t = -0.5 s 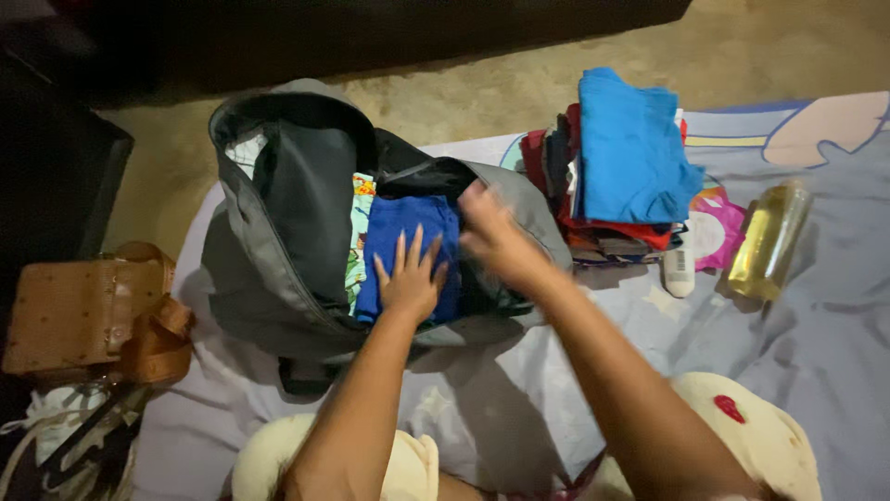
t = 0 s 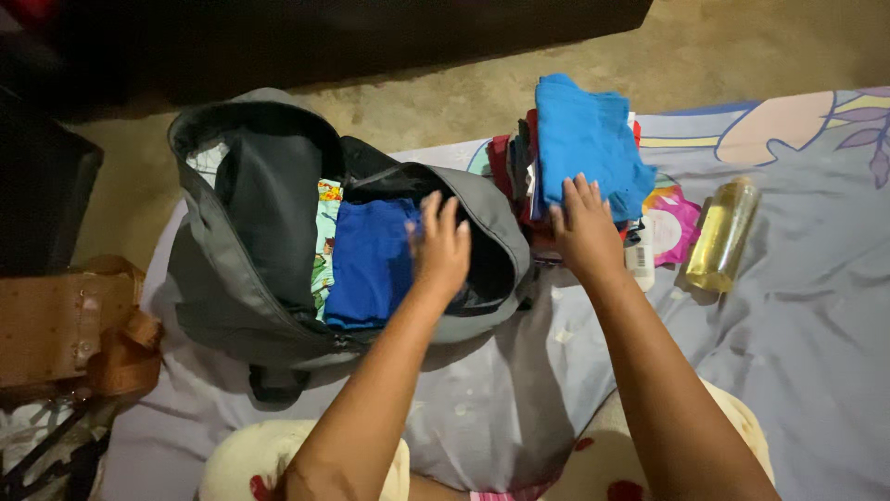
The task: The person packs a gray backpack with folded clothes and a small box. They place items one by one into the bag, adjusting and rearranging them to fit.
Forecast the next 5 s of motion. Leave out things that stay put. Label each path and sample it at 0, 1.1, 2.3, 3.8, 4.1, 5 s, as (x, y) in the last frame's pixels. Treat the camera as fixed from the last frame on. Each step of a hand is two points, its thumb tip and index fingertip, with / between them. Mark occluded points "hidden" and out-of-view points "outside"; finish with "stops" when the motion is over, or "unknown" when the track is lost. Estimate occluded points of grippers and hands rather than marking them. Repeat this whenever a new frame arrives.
light blue folded garment: (590, 147) (586, 184) (386, 251) (372, 256) (401, 271) (401, 271)
left hand: (463, 229)/(451, 205) (522, 167)/(570, 172) (361, 258)/(351, 213) (430, 250)/(422, 213) (548, 224)/(548, 181) (568, 186)/(562, 167)
right hand: (551, 211)/(568, 181) (570, 248)/(558, 214) (413, 240)/(422, 226) (488, 233)/(478, 211) (598, 197)/(592, 177) (605, 178)/(622, 168)

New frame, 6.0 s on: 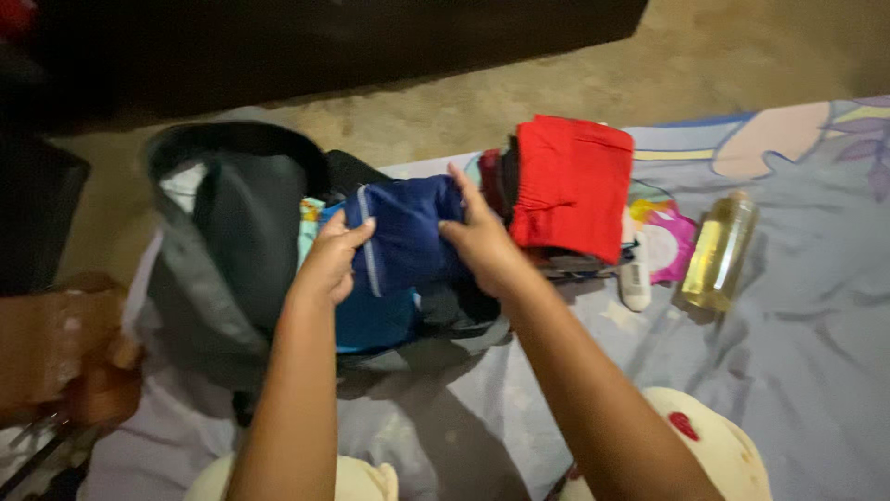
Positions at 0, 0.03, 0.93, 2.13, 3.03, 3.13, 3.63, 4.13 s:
navy folded shorts with white trim: (407, 234) (394, 235) (372, 272) stops
gray backpack: (317, 262) (317, 262) (317, 262) (328, 261) (323, 250) (329, 249) stops
left hand: (372, 220)/(373, 203) (363, 224)/(359, 204) (354, 271)/(346, 242) (402, 256)/(384, 220) (409, 267)/(387, 231) stops
right hand: (438, 232)/(450, 166) (429, 242)/(440, 178) (398, 276)/(407, 233) (427, 196)/(431, 193) (454, 344)/(444, 335) (463, 341)/(454, 338) (439, 321)/(452, 291) (501, 237)/(490, 218)

